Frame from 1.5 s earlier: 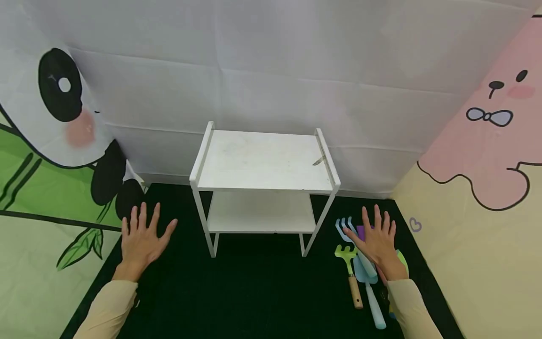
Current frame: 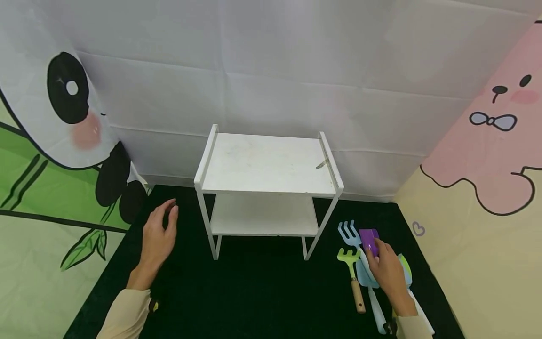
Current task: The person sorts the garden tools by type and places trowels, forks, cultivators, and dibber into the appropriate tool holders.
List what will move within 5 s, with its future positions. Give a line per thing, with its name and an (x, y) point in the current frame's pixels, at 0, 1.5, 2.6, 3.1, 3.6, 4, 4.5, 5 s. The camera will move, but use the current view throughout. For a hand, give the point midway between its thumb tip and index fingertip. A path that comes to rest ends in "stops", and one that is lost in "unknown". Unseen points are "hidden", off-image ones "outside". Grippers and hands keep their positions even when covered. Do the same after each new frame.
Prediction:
left hand: (169, 204) (195, 205) (201, 208) stops
right hand: (361, 243) (347, 280) (342, 285) (342, 281) (344, 277) (349, 272) stops

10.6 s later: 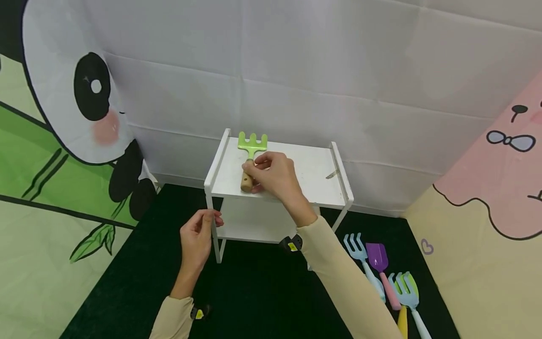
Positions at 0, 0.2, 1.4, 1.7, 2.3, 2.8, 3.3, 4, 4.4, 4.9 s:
right hand: (241, 166) (242, 165) (262, 182) (267, 186) (276, 200) (282, 211) (289, 225) (300, 240) (309, 248) (318, 259)

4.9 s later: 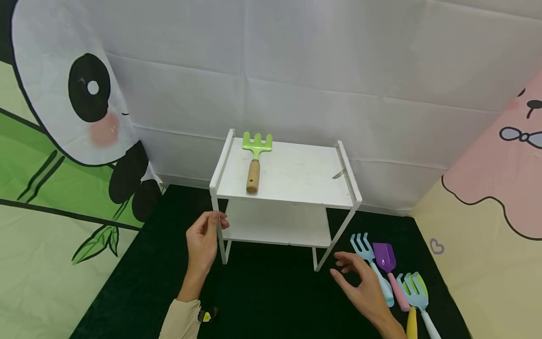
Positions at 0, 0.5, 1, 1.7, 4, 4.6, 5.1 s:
light blue trowel: (390, 301) (390, 301) (390, 301) (390, 301) (381, 314) (374, 319) (367, 317)
light blue hand rake: (372, 263) (372, 263) (372, 263) (372, 263) (367, 263) (362, 263) (355, 261)
right hand: (325, 262) (337, 273) (349, 284) (367, 300) (363, 318) (359, 322) unknown

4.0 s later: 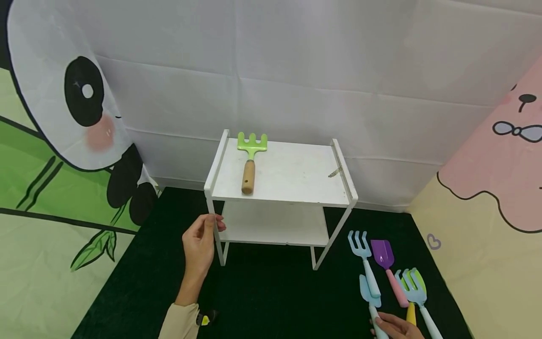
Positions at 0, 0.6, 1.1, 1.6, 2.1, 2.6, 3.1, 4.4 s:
light blue trowel: (373, 308) (363, 311) (354, 311) (343, 309) (336, 302) (326, 294) (321, 286) (301, 259)
light blue hand rake: (365, 261) (359, 260) (352, 259) stops

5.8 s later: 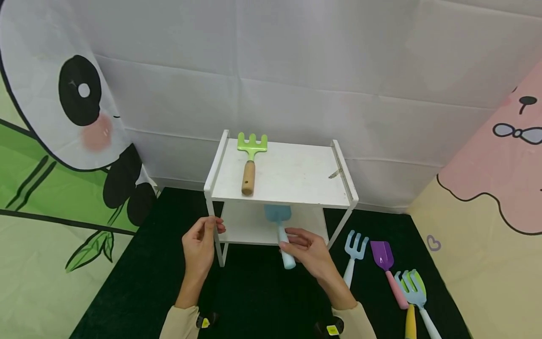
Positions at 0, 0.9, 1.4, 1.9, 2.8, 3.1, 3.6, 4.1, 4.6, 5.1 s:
light blue trowel: (282, 232) (269, 225) (261, 220) (253, 218) (247, 219) stops
right hand: (276, 236) (263, 224) (254, 219) (246, 214) (240, 211) (239, 210) (243, 211) (249, 216) (257, 221) (266, 227)

